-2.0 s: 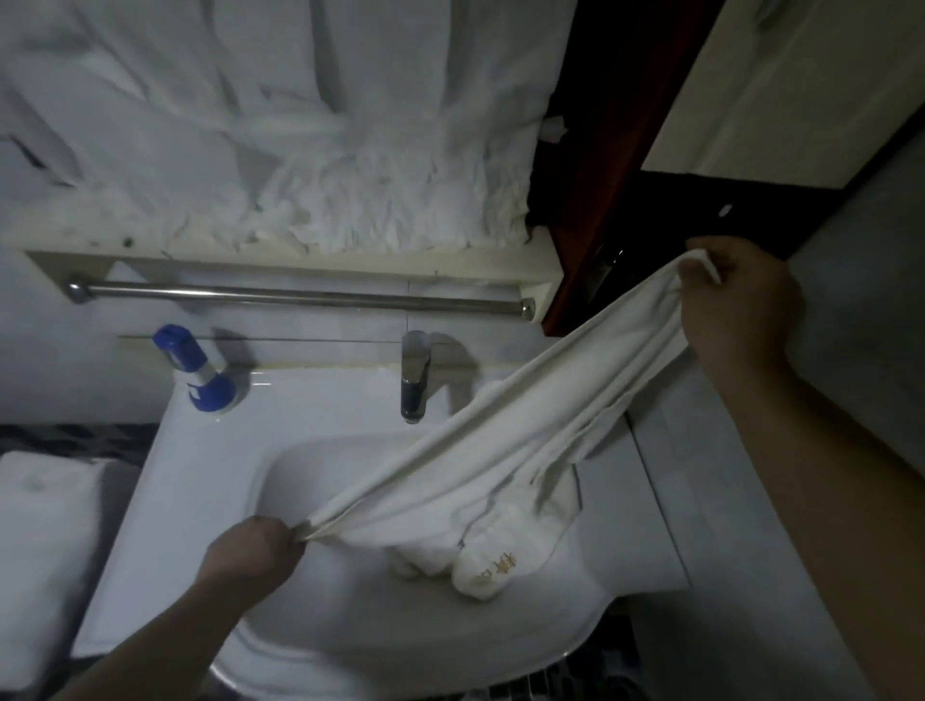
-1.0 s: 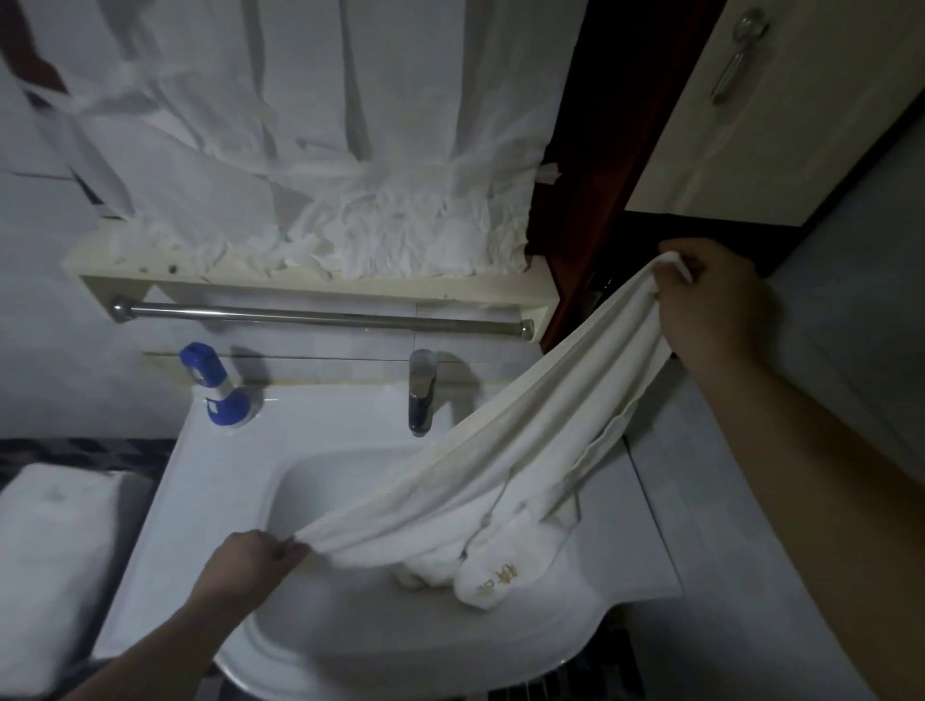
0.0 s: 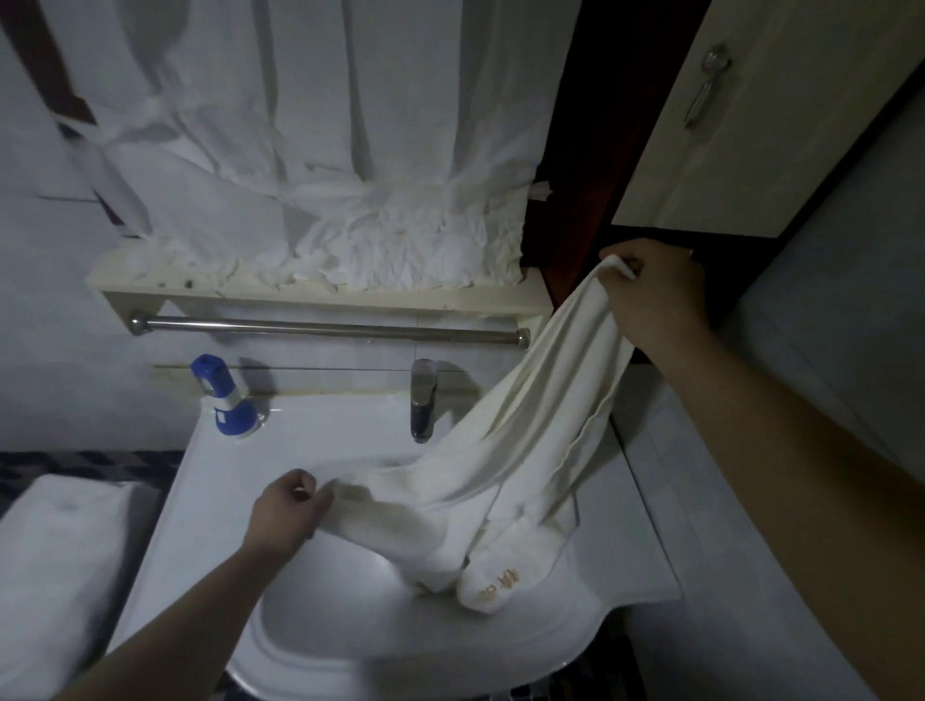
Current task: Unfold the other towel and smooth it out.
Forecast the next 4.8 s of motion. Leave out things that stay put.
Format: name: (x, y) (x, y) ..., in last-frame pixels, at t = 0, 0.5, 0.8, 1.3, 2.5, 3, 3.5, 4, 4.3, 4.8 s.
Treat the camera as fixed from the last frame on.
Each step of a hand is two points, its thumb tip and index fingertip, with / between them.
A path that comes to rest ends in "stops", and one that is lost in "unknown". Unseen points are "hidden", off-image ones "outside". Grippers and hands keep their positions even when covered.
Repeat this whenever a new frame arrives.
white towel: (499, 463) (496, 468) (495, 479) (492, 485) (469, 484) (465, 486) (495, 494) (491, 507) (484, 480) (479, 483)
left hand: (334, 491)/(310, 507) (428, 349)/(425, 357) (487, 290)/(501, 295) (500, 281)/(509, 287) (444, 440)/(416, 415) (360, 411)/(363, 406) (387, 390)/(380, 418) (525, 472)/(503, 423) (437, 438)/(437, 454) (401, 451)/(389, 466)
right hand: (613, 264)/(602, 248) (552, 267)/(539, 263) (507, 276)/(496, 266) (508, 314)/(487, 286) (551, 374)/(530, 358) (553, 371)/(537, 355) (577, 335)/(551, 325) (559, 302)/(544, 281) (573, 292)/(555, 271) (585, 291)/(561, 270)

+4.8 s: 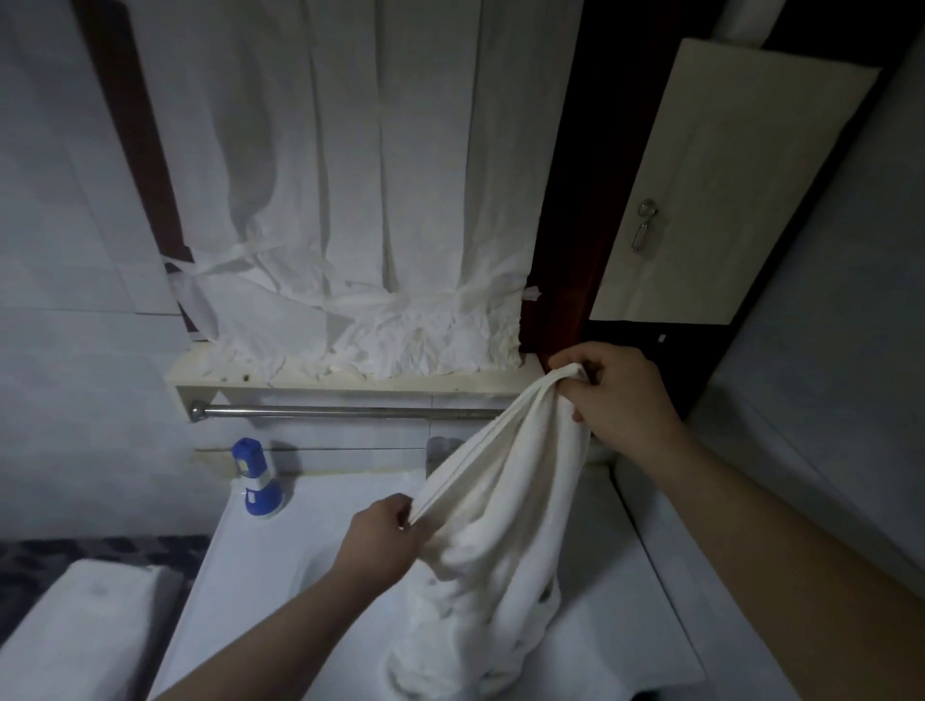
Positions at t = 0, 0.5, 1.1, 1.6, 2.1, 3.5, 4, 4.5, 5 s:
white towel: (491, 542) (486, 523) (482, 513) (472, 459) (454, 386) (494, 578) outside outside outside
left hand: (421, 519)/(412, 532) (370, 418)/(368, 413) (357, 437)/(379, 415) (337, 303)/(335, 300) (301, 122)/(299, 106) (250, 330)/(281, 333) (167, 614)/outside outside (334, 618)/(300, 678)
right hand: (568, 375)/(547, 360) (596, 389)/(574, 380) (593, 386)/(585, 366) (611, 272)/(607, 255) (669, 124)/(667, 102) (704, 324)/(715, 312) (772, 614)/(777, 630) (637, 694)/(623, 698) (572, 592)/(562, 584)

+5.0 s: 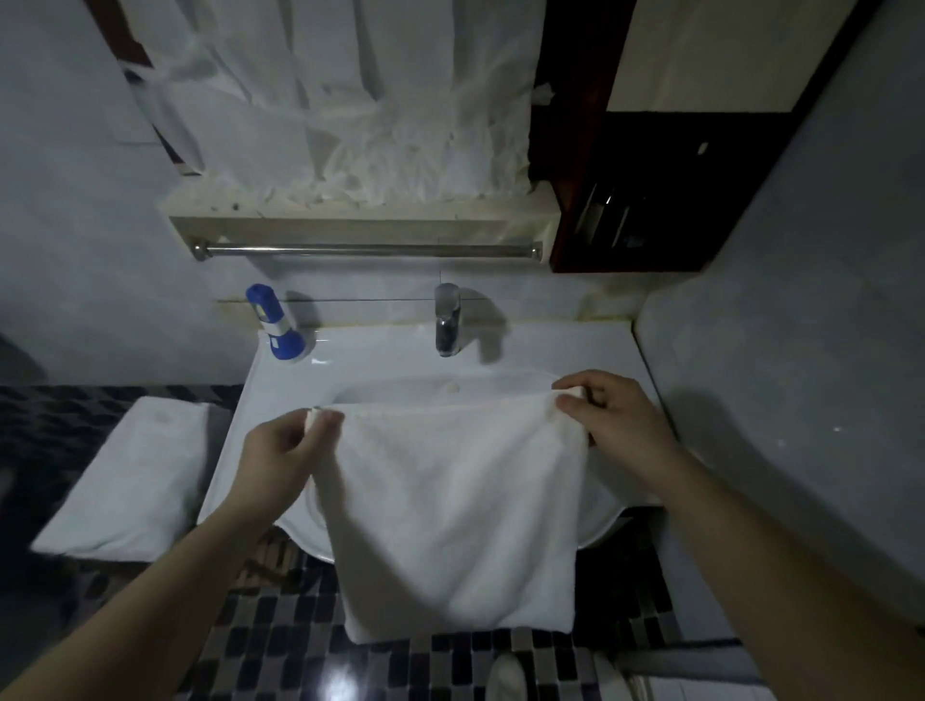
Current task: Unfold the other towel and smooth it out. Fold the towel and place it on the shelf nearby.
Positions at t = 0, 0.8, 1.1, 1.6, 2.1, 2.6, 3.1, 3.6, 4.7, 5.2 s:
white towel: (452, 517) (456, 508) (459, 517) (459, 524) (451, 510) (457, 467) (452, 455) (452, 466) (454, 472) (374, 421)
left hand: (335, 413)/(310, 458) (409, 532)/(427, 491) (409, 552)/(428, 511) (333, 607)/(395, 512) (390, 509)/(391, 510) (400, 452)/(378, 477) (419, 433)/(416, 420) (448, 464)/(431, 439) (431, 459)/(392, 436) (343, 424)/(279, 407)
right hand: (562, 397)/(551, 390) (502, 506)/(486, 473) (518, 559)/(488, 500) (544, 546)/(503, 519) (510, 528)/(501, 497) (528, 448)/(541, 441) (480, 436)/(481, 412) (453, 465)/(477, 432) (485, 461)/(498, 438) (416, 403)/(414, 370)

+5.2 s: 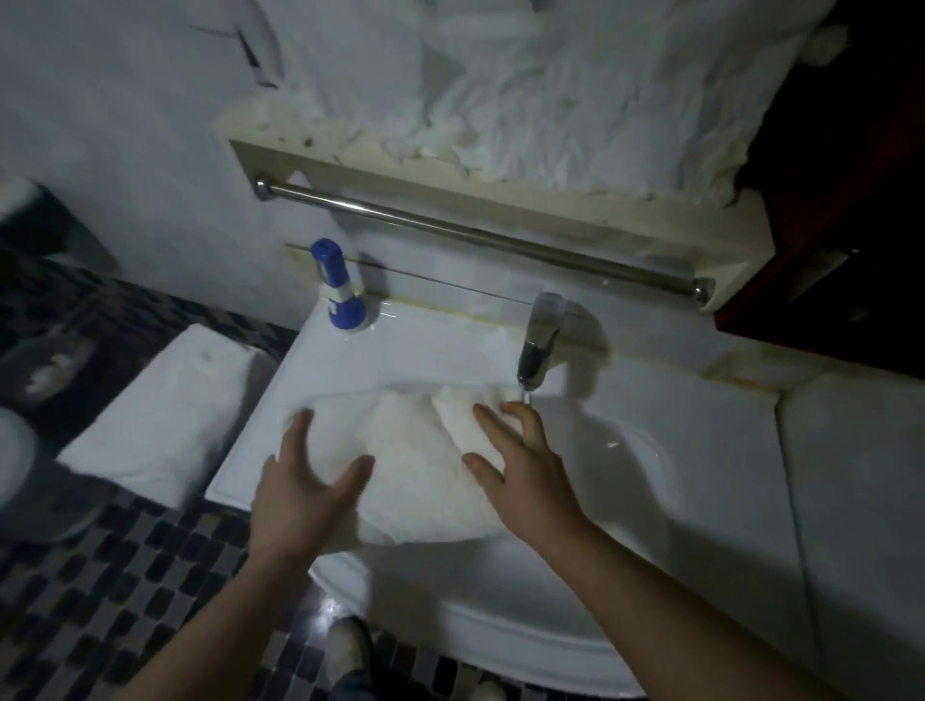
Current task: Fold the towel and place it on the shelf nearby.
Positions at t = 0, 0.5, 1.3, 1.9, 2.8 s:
white towel: (409, 463) (136, 404) (127, 393) (126, 393) (124, 400)
left hand: (370, 457)/(301, 409) (89, 425)/outside (119, 430)/(54, 432) (143, 414)/(99, 402) (138, 413)/(98, 400)
right hand: (468, 455)/(476, 406) (206, 381)/(199, 336) (151, 356)/(152, 335) (115, 388)/(114, 360) (116, 392)/(116, 362)

